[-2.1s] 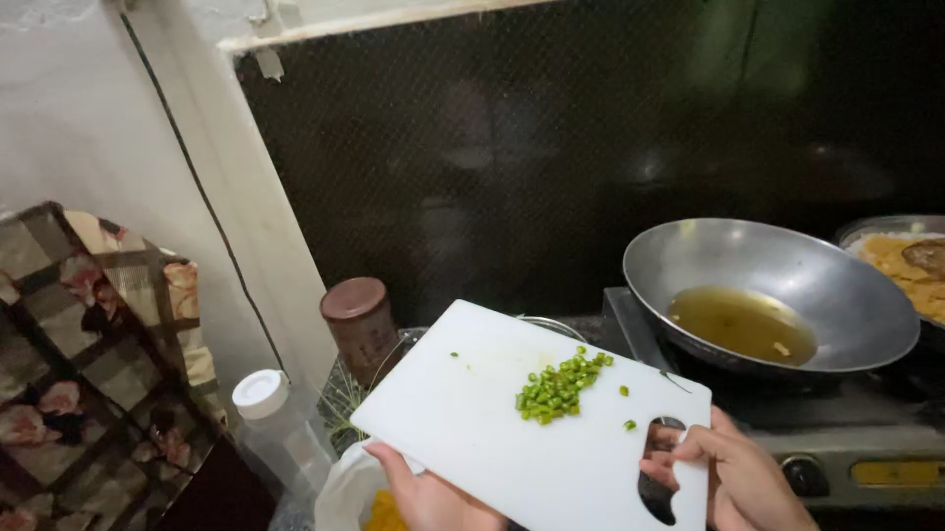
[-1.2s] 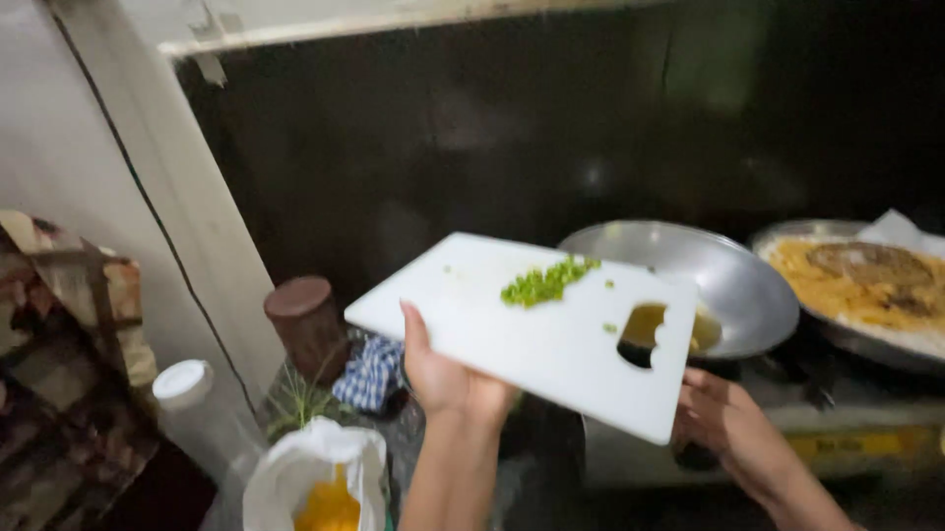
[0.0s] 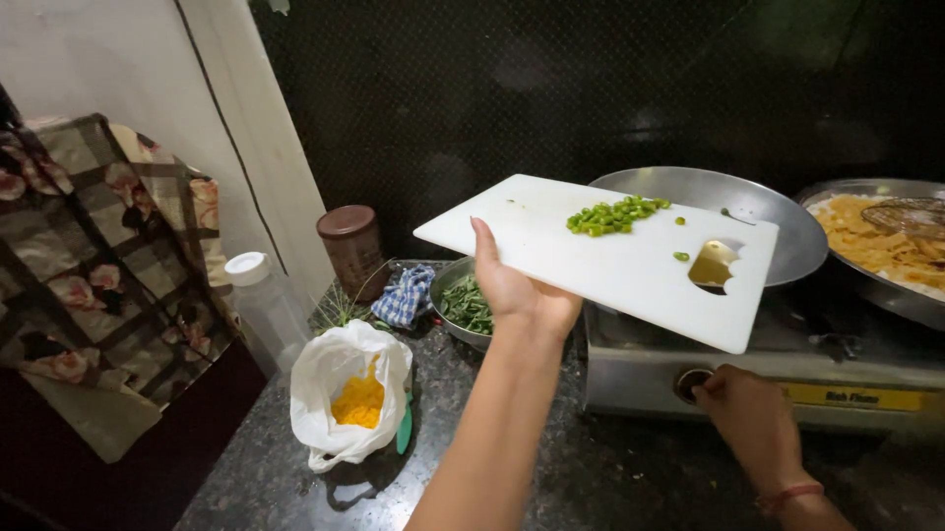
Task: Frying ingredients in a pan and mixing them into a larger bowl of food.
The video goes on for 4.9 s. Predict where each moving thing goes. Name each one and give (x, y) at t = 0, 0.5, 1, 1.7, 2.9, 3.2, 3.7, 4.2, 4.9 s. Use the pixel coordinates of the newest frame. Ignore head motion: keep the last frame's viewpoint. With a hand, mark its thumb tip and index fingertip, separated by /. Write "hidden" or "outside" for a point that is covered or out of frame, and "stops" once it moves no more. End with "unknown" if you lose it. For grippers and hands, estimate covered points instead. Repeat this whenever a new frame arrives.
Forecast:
white plastic cutting board: (602, 252) (612, 244) (614, 235) (624, 237) (608, 208) (619, 212) (601, 219) (527, 342) (502, 510)
chopped green chilies: (614, 215) (617, 213) (620, 205) (622, 213) hidden hidden hidden hidden (690, 291)
left hand: (472, 222)/(532, 188) (477, 229)/(533, 195) (482, 225)/(535, 194) (507, 218)/(554, 204) (501, 198)/(547, 181) (510, 192)/(557, 180) (485, 202)/(536, 181) (440, 289)/(490, 258) (447, 432)/(484, 409)
right hand: (694, 390)/(711, 387) (695, 388)/(713, 385) (696, 381)/(716, 383) (603, 237)/(581, 204) (636, 221)/(633, 216) (621, 202)/(609, 191) (697, 167)/(691, 165) (575, 274)/(571, 250) outside/(520, 465)

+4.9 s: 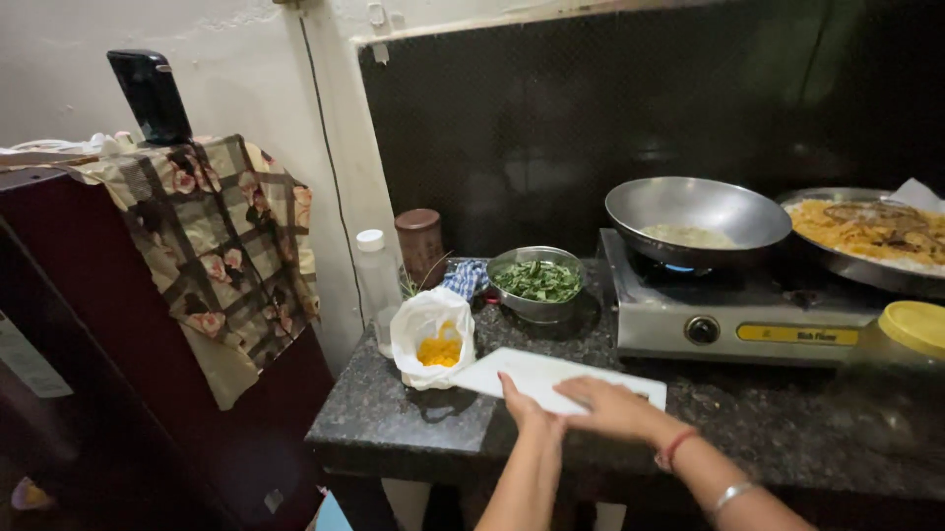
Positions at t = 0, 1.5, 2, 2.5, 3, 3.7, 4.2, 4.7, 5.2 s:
white plastic cutting board: (555, 386) (552, 410) stops
left hand: (499, 374)/(526, 362) (542, 304)/(558, 325) (521, 274)/(552, 287) (548, 261)/(571, 274) (613, 199)/(639, 210) (600, 192)/(637, 184) (629, 198)/(643, 188) (628, 210)/(635, 195) (641, 216)/(629, 203)
right hand: (562, 422)/(561, 384) (666, 360)/(685, 332) (696, 334)/(700, 329) (669, 320)/(662, 299) (714, 197)/(694, 205) (726, 187)/(690, 182) (748, 189)/(693, 186) (899, 180)/(806, 182) (894, 185)/(796, 188)

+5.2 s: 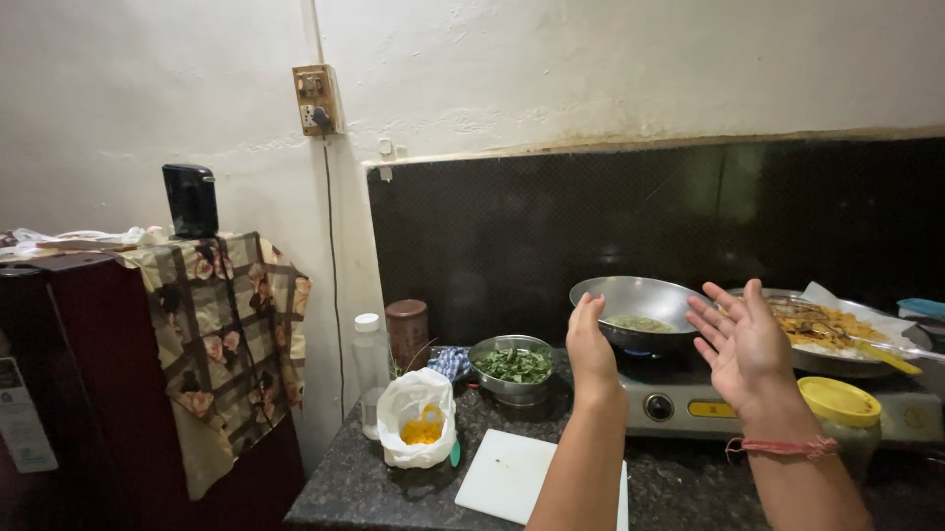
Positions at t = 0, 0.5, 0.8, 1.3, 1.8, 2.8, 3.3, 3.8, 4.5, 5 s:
left hand: (597, 301)/(589, 294) (597, 313)/(587, 300) (593, 312)/(583, 301) (585, 321)/(581, 306) (585, 321)/(579, 305) (580, 330)/(575, 310) (581, 321)/(575, 306) (585, 299)/(578, 290) (601, 299)/(590, 290) (618, 291)/(607, 279)
right hand: (758, 284)/(705, 286) (753, 300)/(703, 302) (756, 298)/(706, 299) (762, 303)/(710, 302) (762, 301)/(709, 302) (742, 307)/(695, 311) (732, 304)/(689, 308) (722, 278)/(684, 286) (734, 273)/(699, 282) (750, 322)/(758, 318)

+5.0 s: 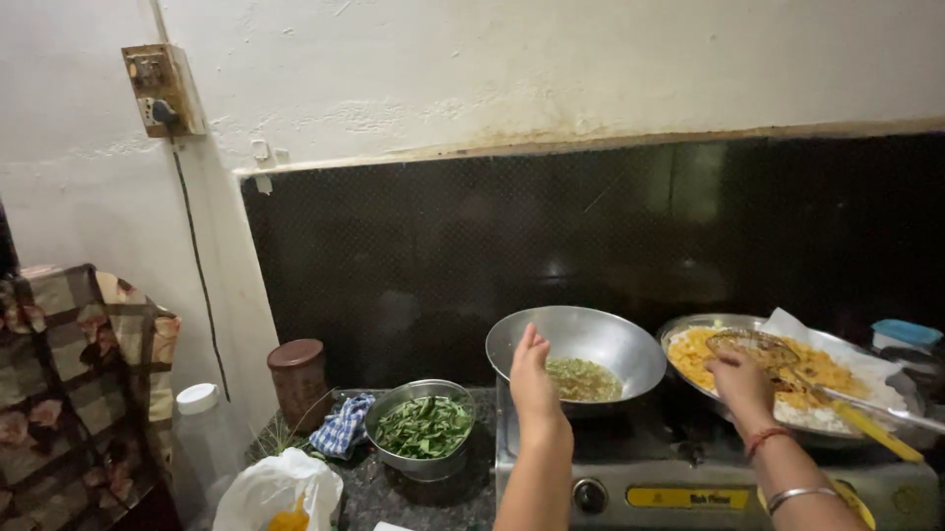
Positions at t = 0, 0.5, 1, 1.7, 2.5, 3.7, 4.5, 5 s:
chopped green chilies: (582, 381) (582, 381) (582, 381) (582, 381) (557, 371) stops
wire skimmer with yellow handle: (805, 383) (762, 367) (759, 312) (732, 275) (598, 351) (625, 338) (561, 357) (624, 342)
left hand: (542, 347)/(531, 325) (524, 339)/(516, 320) (517, 336)/(509, 316) (514, 334)/(506, 314) (507, 339)/(501, 324) (514, 352)/(507, 336) (502, 356)/(497, 340) (501, 356)/(497, 340)
right hand: (708, 360)/(717, 354) (769, 386)/(785, 385) (777, 357)/(790, 359) (748, 319)/(754, 304) (634, 363)/(638, 366) (653, 352)/(657, 335) (616, 374)/(613, 366) (670, 354)/(656, 342)

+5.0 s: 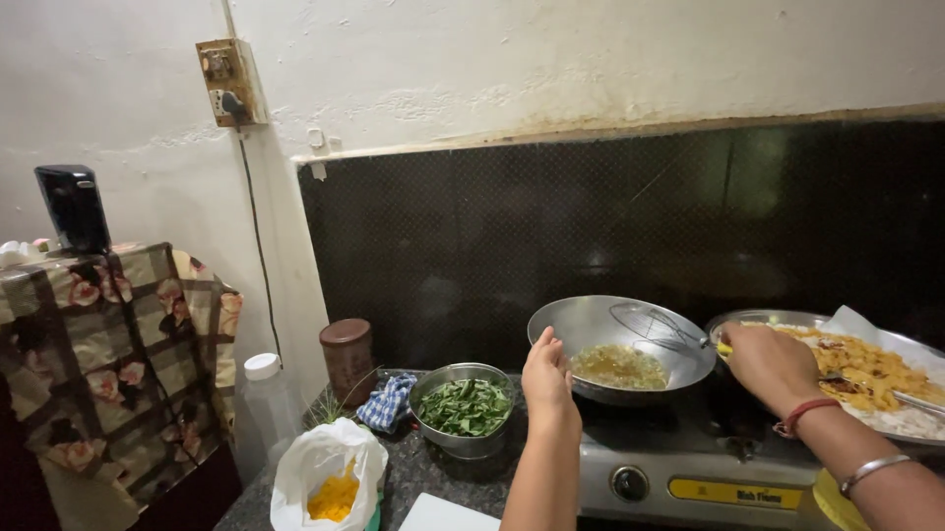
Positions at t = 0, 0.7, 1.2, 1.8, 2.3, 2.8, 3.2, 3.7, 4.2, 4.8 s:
wire skimmer with yellow handle: (688, 336) (633, 359) (626, 337) (678, 339) (621, 352) (620, 346) (638, 362) (671, 341) (671, 329) (660, 330)
left hand: (556, 345)/(551, 329) (544, 347)/(539, 330) (545, 346)/(539, 329) (552, 347)/(545, 330) (553, 349)/(545, 332) (557, 350)/(547, 332) (557, 349)/(550, 331) (557, 348)/(549, 331) (573, 350)/(566, 334) (637, 369)/(650, 368)
right hand: (739, 352)/(723, 338) (675, 374)/(679, 381) (677, 367)/(679, 357) (722, 359)/(720, 348) (669, 378)/(671, 368) (677, 376)/(677, 362) (691, 384)/(689, 374) (717, 370)/(719, 353) (720, 392)/(720, 366) (688, 382)/(686, 358)

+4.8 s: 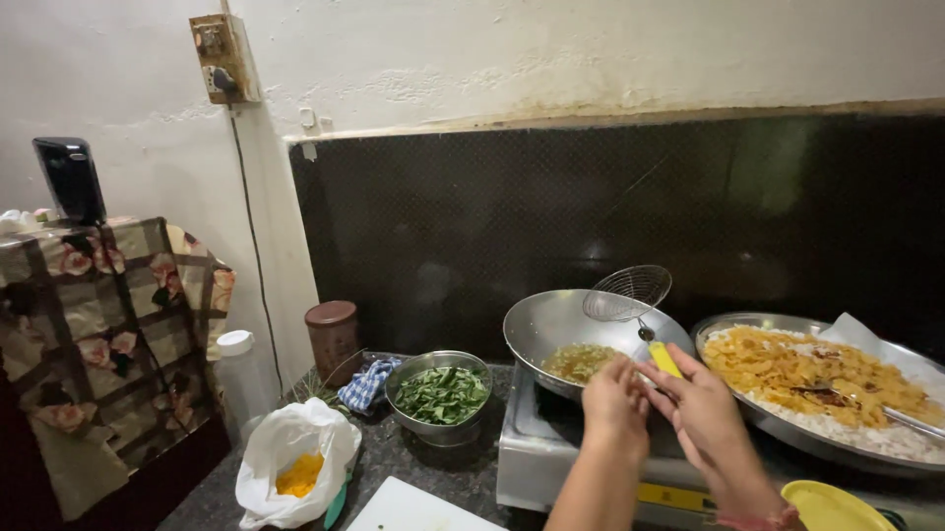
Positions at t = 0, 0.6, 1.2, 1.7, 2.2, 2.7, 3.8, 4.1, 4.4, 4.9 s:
wire skimmer with yellow handle: (641, 320) (623, 328) (619, 336) (635, 337) (651, 342) (660, 376) (676, 351) (650, 367) (608, 376) (664, 352)
left hand: (617, 359)/(632, 359) (626, 379)/(627, 366) (624, 386)/(634, 369) (591, 360)/(594, 351) (549, 354)/(553, 354) (525, 340)/(532, 349) stops
right hand: (664, 373)/(666, 350) (642, 392)/(643, 363) (639, 405)/(642, 373) (674, 382)/(672, 362) (722, 380)/(715, 368) (724, 402)/(715, 390) (725, 390)/(718, 378) (703, 403)/(700, 391) (686, 408)/(674, 403) (734, 386)/(724, 379)

